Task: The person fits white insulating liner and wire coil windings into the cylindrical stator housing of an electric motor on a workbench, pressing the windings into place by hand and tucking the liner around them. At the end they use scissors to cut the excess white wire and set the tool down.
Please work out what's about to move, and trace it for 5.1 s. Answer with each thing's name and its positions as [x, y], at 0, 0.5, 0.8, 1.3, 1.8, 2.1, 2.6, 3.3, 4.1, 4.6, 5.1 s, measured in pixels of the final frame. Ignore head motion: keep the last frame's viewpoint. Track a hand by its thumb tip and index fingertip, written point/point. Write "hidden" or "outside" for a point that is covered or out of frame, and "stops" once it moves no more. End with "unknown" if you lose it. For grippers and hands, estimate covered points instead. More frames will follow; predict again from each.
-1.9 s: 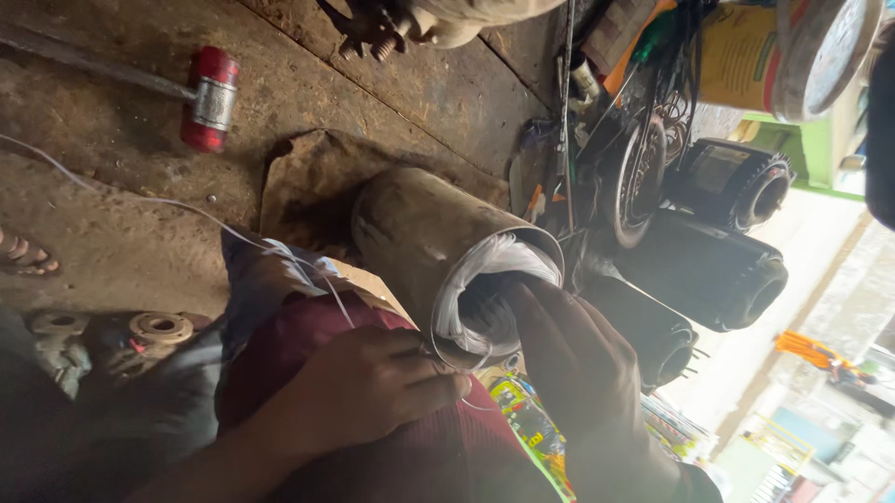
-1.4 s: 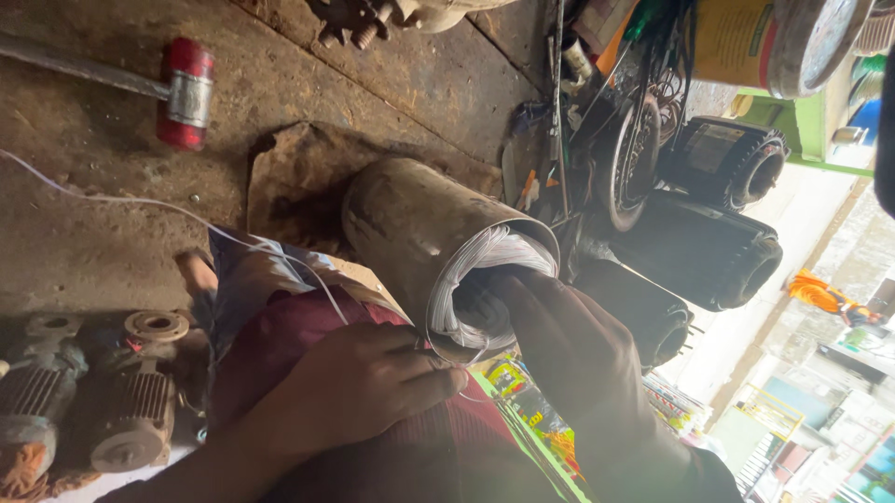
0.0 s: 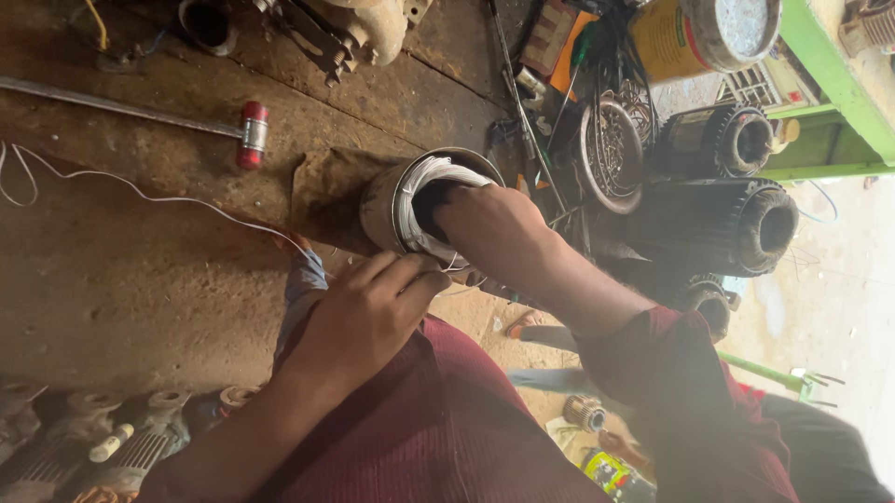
long thin white wire: [196, 203] [177, 200] [173, 204] [198, 220] [202, 214] [209, 212] [204, 198] [217, 216] [225, 216] [228, 261] [259, 353]
left hand: [421, 303]/[440, 278] [425, 293]/[438, 276] [428, 296]/[442, 273] [429, 297]/[440, 276] [432, 295]/[440, 272] [430, 300]/[439, 270] [423, 299]/[435, 267] [432, 298]/[435, 264] [454, 284]/[448, 269] [455, 268]/[444, 257] [448, 287]/[451, 275]
right hand: [463, 229]/[456, 228] [455, 226]/[453, 228] [444, 220]/[445, 227] [440, 222]/[434, 223] [452, 239]/[445, 228] [451, 234]/[449, 232] [463, 244]/[455, 239] [465, 241]/[459, 241] [447, 239]/[446, 234] [491, 289]/[492, 273] [458, 347]/[454, 345]

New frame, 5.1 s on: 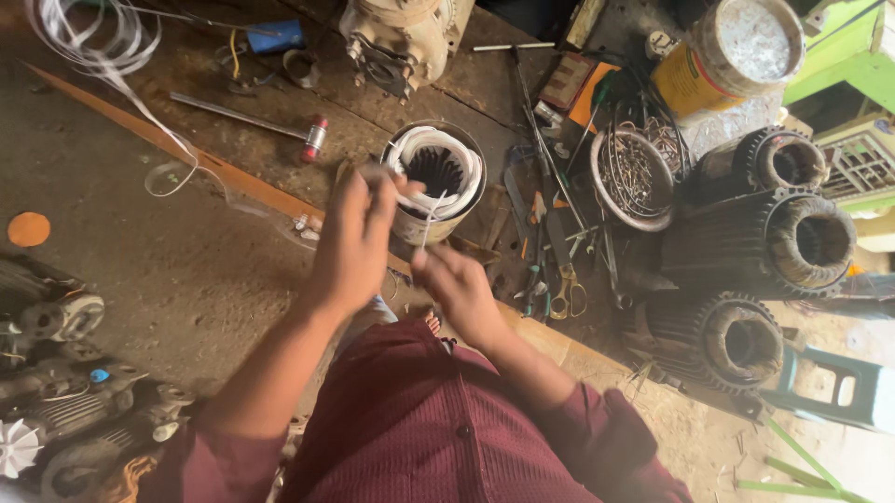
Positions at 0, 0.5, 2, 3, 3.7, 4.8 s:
long thin white wire: [231, 203] [232, 205] [202, 176] [181, 118] [190, 111] [232, 152]
left hand: [386, 182]/[391, 175] [451, 150]/[445, 135] [425, 275]/[420, 260] [397, 238]/[418, 209] [372, 182]/[353, 169] [382, 222]/[377, 214]
right hand: [416, 277]/[419, 285] [393, 323]/[408, 312] [437, 260]/[430, 239] [479, 239]/[472, 235] [565, 269]/[553, 270] [524, 302]/[539, 293]

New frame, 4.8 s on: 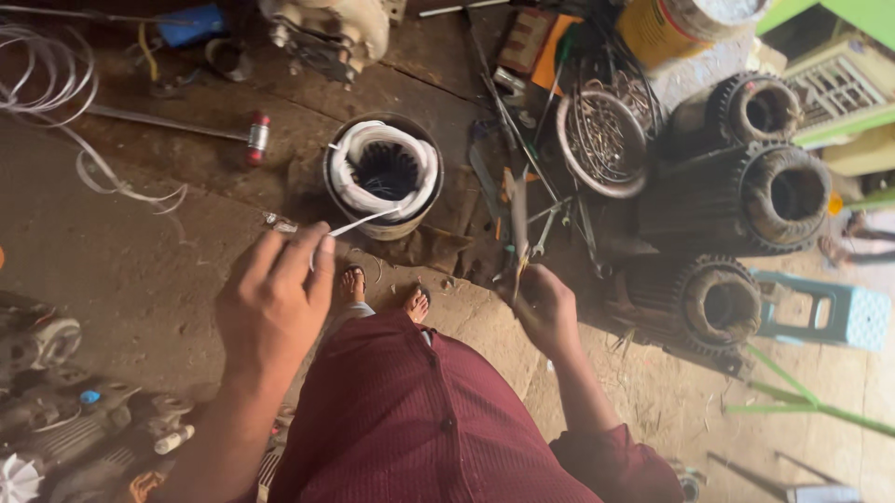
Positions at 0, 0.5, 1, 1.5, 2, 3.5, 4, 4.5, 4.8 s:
red-headed mallet with metal handle: [257, 140] [257, 140] [257, 140] [245, 126] [11, 167] [404, 182] [386, 206] [403, 202] [384, 201]
large brass-handled scissors: [520, 245] [431, 216] [536, 245] [505, 230] [520, 253] stops
long thin white wire: [140, 193] [156, 223] [49, 172] [44, 160] outside [88, 82] [96, 81] stops
left hand: [331, 242]/[325, 233] [367, 284]/[359, 275] [175, 231]/[156, 213] [275, 148]/[236, 111] [14, 164]/[60, 149] [312, 211]/[326, 170] [311, 219]/[326, 178] [305, 205]/[331, 178] [320, 214]/[338, 181]
right hand: [501, 292]/[516, 279] [463, 258]/[474, 252] [522, 277]/[543, 274] [470, 233]/[476, 223] [192, 265]/[184, 184] [419, 246]/[424, 217] [423, 281]/[440, 235] [428, 280]/[438, 242] [459, 275]/[436, 222]

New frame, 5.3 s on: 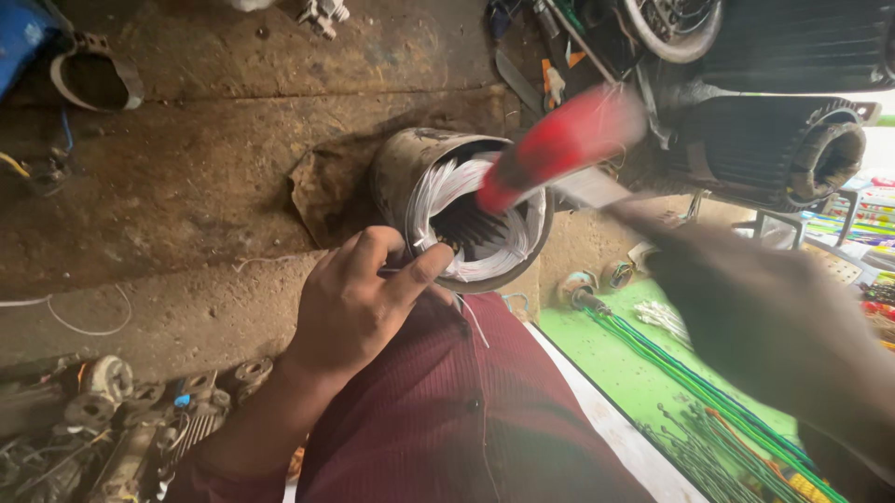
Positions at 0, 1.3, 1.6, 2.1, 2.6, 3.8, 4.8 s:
cylindrical stator housing with white windings: [463, 207] [469, 212] [468, 211] [473, 216] [473, 216] [473, 196] [447, 190]
red-headed mallet with metal handle: [552, 154] [585, 128] [537, 153] [635, 34] [536, 78] [541, 72] [541, 72]
long thin white wire: [70, 314] [106, 328] [103, 330] [85, 352] [318, 359] [550, 338] [237, 358]
left hand: [436, 283]/[450, 245] [466, 296]/[451, 256] [463, 292]/[453, 253] [405, 305]/[405, 291] [451, 333]/[435, 325] [531, 240]/[501, 215] [495, 247]/[466, 214]
right hand: [650, 278]/[613, 216] [632, 303]/[627, 237] [645, 293]/[617, 232] [649, 174]/[665, 135] [585, 225]/[586, 221] [675, 294]/[664, 277] [632, 266]/[626, 254]

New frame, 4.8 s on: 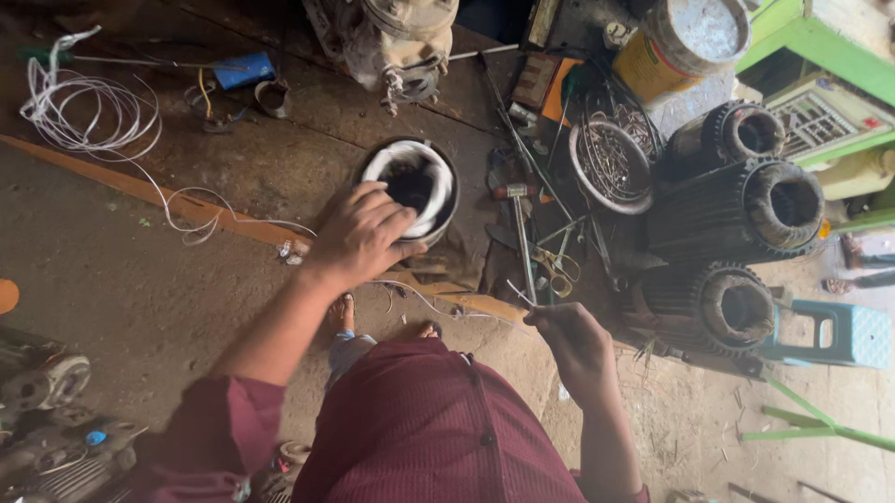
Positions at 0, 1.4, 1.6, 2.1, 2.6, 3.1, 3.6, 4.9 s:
cylindrical stator housing with white windings: [408, 191] [436, 186] [436, 182] [434, 187] [433, 181] [425, 181] [414, 160] [423, 158]
long thin white wire: [217, 217] [205, 191] [201, 176] [213, 152] [217, 134] [218, 129] [207, 110] [288, 116]
left hand: [427, 245]/[414, 211] [418, 214]/[425, 211] [420, 222]/[422, 215] [431, 223]/[419, 216] [403, 209]/[408, 204] [412, 222]/[415, 199] [400, 201]/[399, 187] [387, 191]/[391, 151]
right hand: [542, 324]/[539, 313] [447, 242]/[446, 201] [443, 241]/[442, 200] [445, 221]/[441, 212] [427, 229]/[430, 194] [488, 233]/[488, 213] [448, 223]/[449, 205] [447, 207]/[439, 183]

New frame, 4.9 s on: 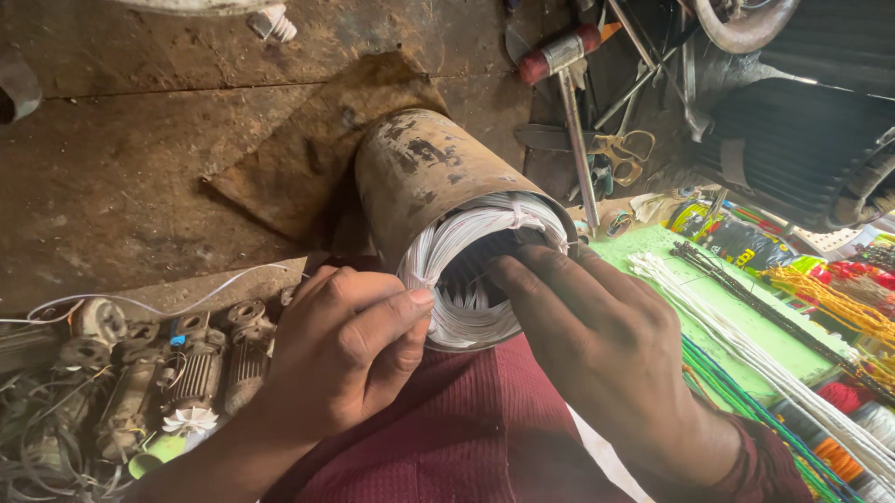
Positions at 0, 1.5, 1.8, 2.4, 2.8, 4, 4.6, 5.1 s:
cylindrical stator housing with white windings: [459, 228] [451, 251] [454, 253] [456, 248] [454, 248] [457, 250] [469, 277] [483, 301]
long thin white wire: [154, 313] [78, 401] [83, 411] [87, 418] [84, 413] [85, 400] [109, 463] outside
left hand: [426, 320]/[417, 296] [450, 355]/[438, 358] [459, 356]/[441, 355] [457, 350]/[436, 351] [458, 350]/[437, 350] [430, 351]/[449, 339] [460, 375]/[457, 367] [459, 430]/[443, 357]
right hand: [530, 301]/[504, 262] [478, 269]/[488, 270] [477, 256]/[476, 255] [476, 246]/[482, 247] [484, 242]/[487, 246] [486, 264]/[484, 258] [478, 292]/[463, 276] outside/[511, 480]

